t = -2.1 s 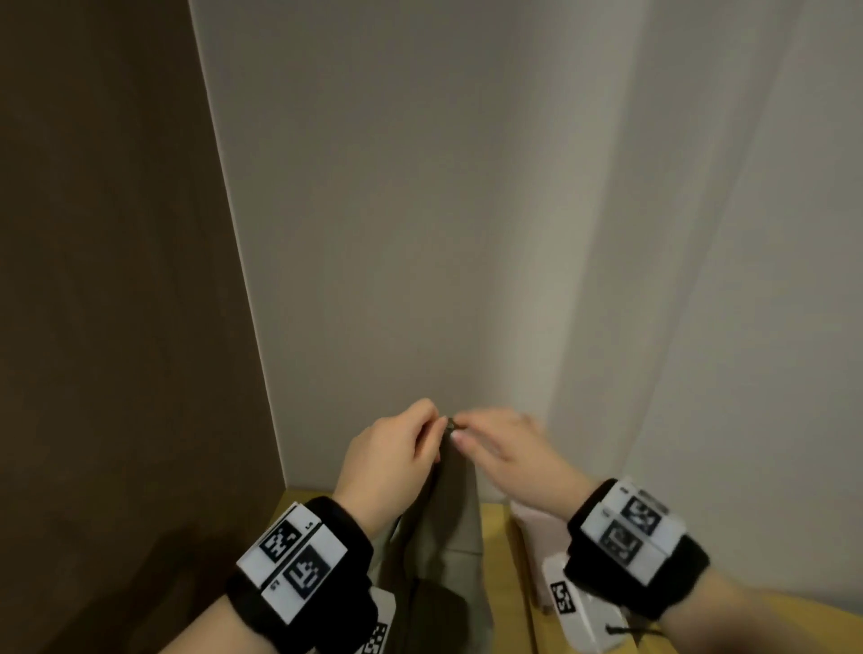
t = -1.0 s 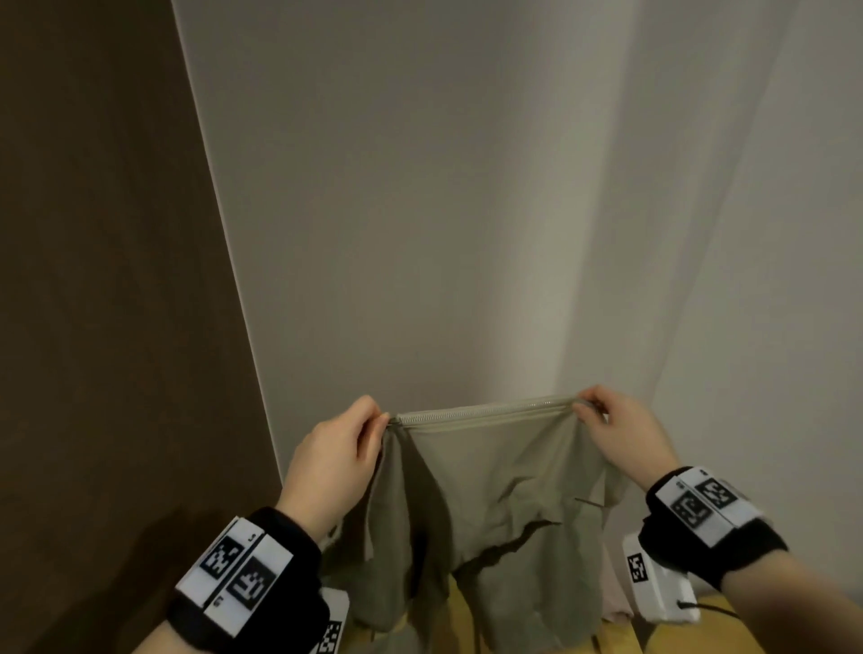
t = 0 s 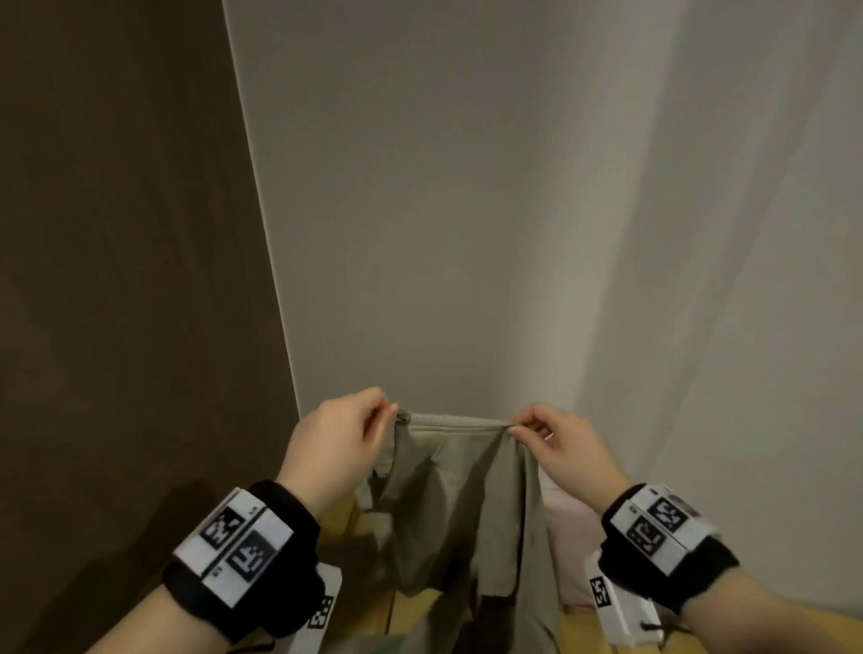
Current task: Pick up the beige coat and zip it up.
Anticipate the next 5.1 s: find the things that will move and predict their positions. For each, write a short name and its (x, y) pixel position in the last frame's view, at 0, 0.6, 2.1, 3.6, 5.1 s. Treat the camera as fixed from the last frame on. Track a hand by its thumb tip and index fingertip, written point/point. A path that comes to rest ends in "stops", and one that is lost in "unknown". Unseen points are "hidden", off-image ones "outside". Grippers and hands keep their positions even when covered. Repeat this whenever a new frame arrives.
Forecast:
beige zip-up coat: (458, 533) (496, 518) (397, 503) (509, 515) (512, 517)
left hand: (394, 403)/(378, 427) (467, 474)/(445, 529) (390, 332)/(359, 335) (382, 345)/(374, 339) (418, 290)/(421, 307)
right hand: (508, 427)/(512, 429) (548, 368)/(545, 380) (477, 462)/(473, 447) (684, 344)/(722, 351) (638, 342)/(628, 354)

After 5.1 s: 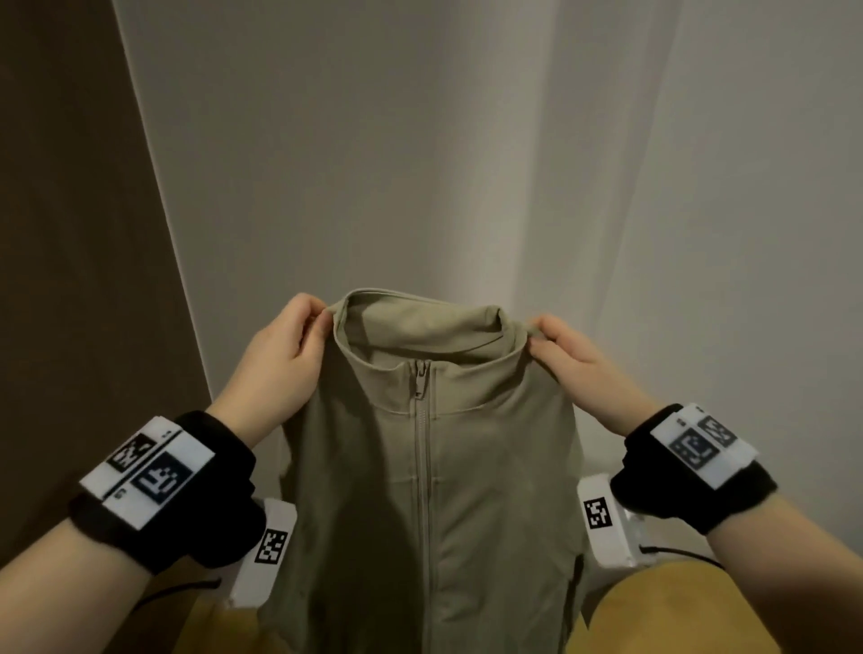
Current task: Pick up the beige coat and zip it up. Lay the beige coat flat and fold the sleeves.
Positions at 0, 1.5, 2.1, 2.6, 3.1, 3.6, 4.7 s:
beige zip-up coat: (425, 499) (440, 534) (429, 545) (428, 564) outside (421, 618) (416, 644)
left hand: (329, 305)/(334, 321) (389, 388)/(367, 405) (316, 411)/(333, 408) (325, 451)/(322, 477) (317, 631)/(312, 630) (324, 525)/(319, 533) outside
right hand: (519, 339)/(512, 349) (503, 375)/(498, 384) (518, 446)/(524, 433) (543, 447)/(534, 464) (548, 592)/(548, 586) (493, 516)/(483, 511) outside

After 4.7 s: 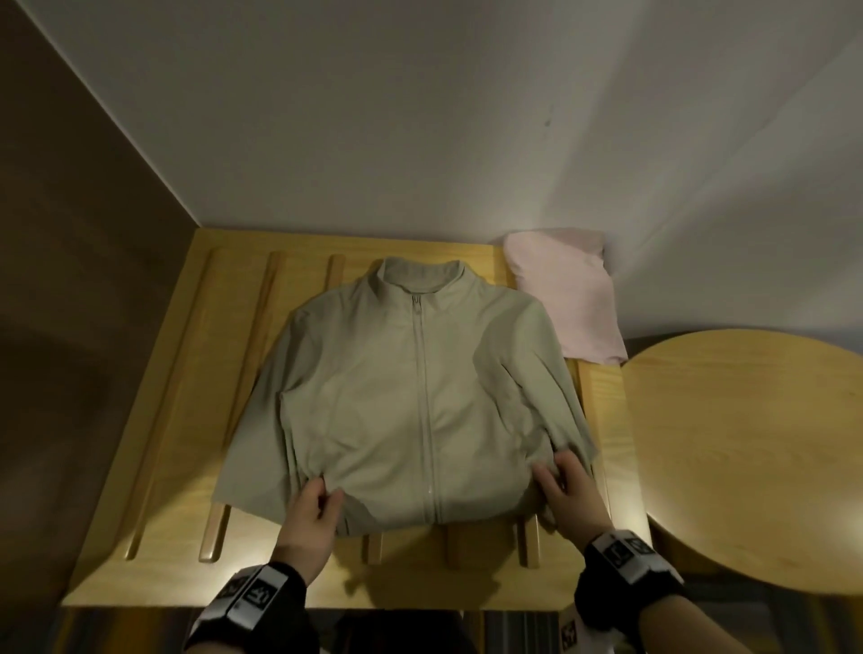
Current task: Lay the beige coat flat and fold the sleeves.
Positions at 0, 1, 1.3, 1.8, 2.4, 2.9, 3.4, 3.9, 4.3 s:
beige zip-up coat: (422, 405) (415, 418) (413, 441) (412, 448) (411, 453) (411, 449) (411, 439) (411, 434) (401, 434)
left hand: (340, 490)/(337, 504) (321, 423)/(318, 406) (332, 503)/(324, 460) (329, 565)/(321, 507) (290, 560)/(290, 568) (243, 511)/(223, 474) (251, 487)/(232, 466) (225, 437)/(231, 437) (139, 384)/(120, 386)
right hand: (530, 464)/(542, 478) (526, 418)/(536, 400) (510, 521)/(511, 452) (523, 568)/(508, 506) (528, 583)/(527, 562) (498, 515)/(491, 448) (428, 521)/(427, 454) (428, 508)/(428, 445) (444, 500)/(427, 449)

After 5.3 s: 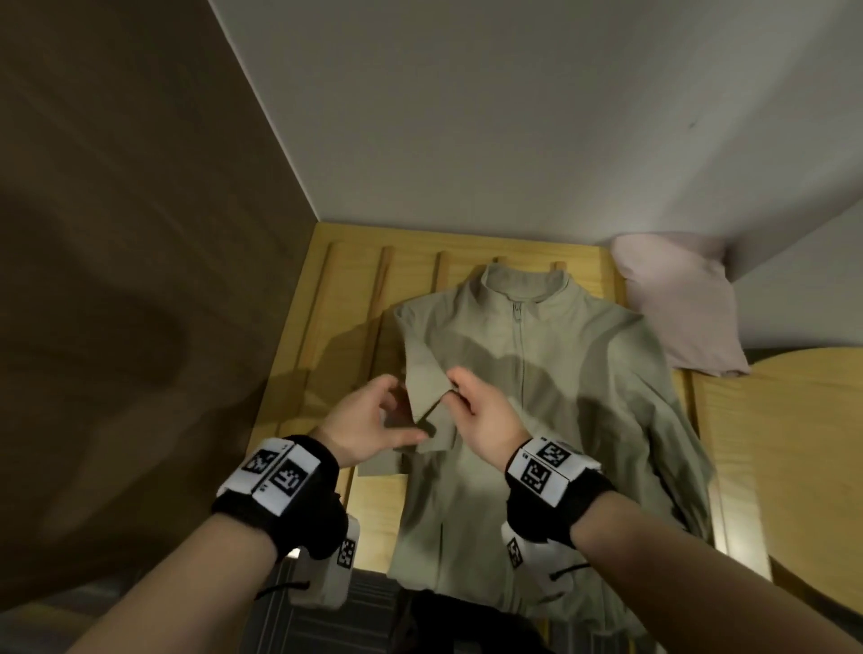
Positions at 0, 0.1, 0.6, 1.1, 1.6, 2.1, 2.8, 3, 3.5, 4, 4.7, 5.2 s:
beige zip-up coat: (529, 421) (530, 417) (507, 448) (512, 469) (548, 420) (534, 448) (519, 443) (524, 444) (525, 440) (521, 441) (539, 447) (532, 440)
left hand: (426, 433)/(410, 396) (414, 422)/(400, 382) (402, 435)/(379, 426) (419, 414)/(431, 407) (590, 473)/(594, 451) (443, 461)/(439, 423) (426, 436)/(406, 414) (439, 445)/(444, 409) (427, 422)/(409, 387) (432, 414)/(391, 393) (502, 454)/(531, 418) (504, 473)/(535, 450)
right hand: (442, 391)/(439, 380) (443, 385)/(436, 373) (471, 361)/(464, 370) (457, 407)/(470, 362) (600, 468)/(592, 444) (676, 445)/(668, 451) (695, 442)/(697, 450) (691, 435)/(688, 457) (701, 427)/(696, 444) (707, 475)/(709, 487) (713, 497)/(717, 501) (760, 519)/(772, 541)

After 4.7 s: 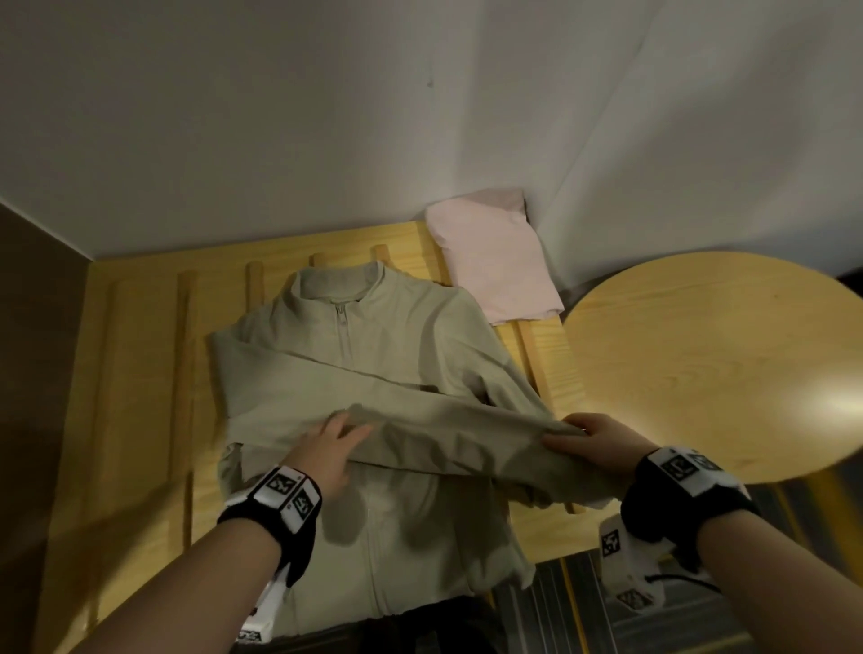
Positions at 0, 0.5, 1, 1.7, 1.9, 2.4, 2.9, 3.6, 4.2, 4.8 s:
beige zip-up coat: (378, 445) (377, 437) (369, 432) (363, 443) (362, 441) (360, 438) (356, 434) (358, 433) (356, 432) (353, 427)
left hand: (349, 463)/(374, 414) (358, 480)/(390, 445) (442, 489)/(434, 414) (343, 455)/(339, 436) (343, 455)/(344, 436) (321, 434)/(318, 433) (339, 391)/(336, 399) (241, 451)/(219, 438) (245, 428)/(233, 415) (231, 447)/(220, 448)
right hand: (538, 439)/(545, 441) (584, 444)/(598, 459) (482, 412)/(502, 407) (428, 441)/(430, 405) (450, 455)/(458, 408) (440, 413)/(432, 411) (429, 376)/(421, 323) (460, 341)/(459, 340) (471, 339)/(469, 341) (362, 349)/(364, 332)

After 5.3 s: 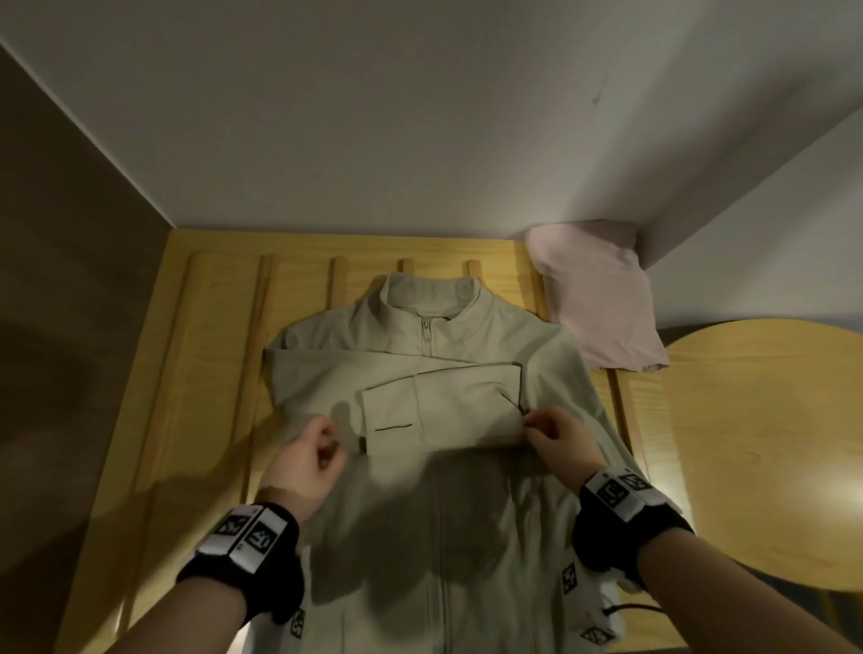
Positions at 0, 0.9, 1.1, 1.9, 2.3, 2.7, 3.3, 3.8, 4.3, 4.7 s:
beige zip-up coat: (434, 461) (449, 458) (470, 463) (434, 459) (432, 467) (438, 459) (429, 455) (429, 444) (441, 457) (457, 483)
left hand: (345, 449)/(337, 434) (480, 389)/(483, 369) (507, 385)/(505, 357) (533, 460)/(541, 411) (530, 489)/(536, 426) (533, 481)/(542, 418) (543, 479)/(546, 415) (545, 484)/(545, 417) (548, 502)/(544, 426) (474, 491)/(474, 421)
right hand: (524, 429)/(521, 420) (520, 442)/(519, 430) (520, 435)/(515, 429) (596, 499)/(631, 466) (708, 491)/(719, 485) (744, 449)/(724, 455) (853, 533)/outside outside outside (778, 404)/outside

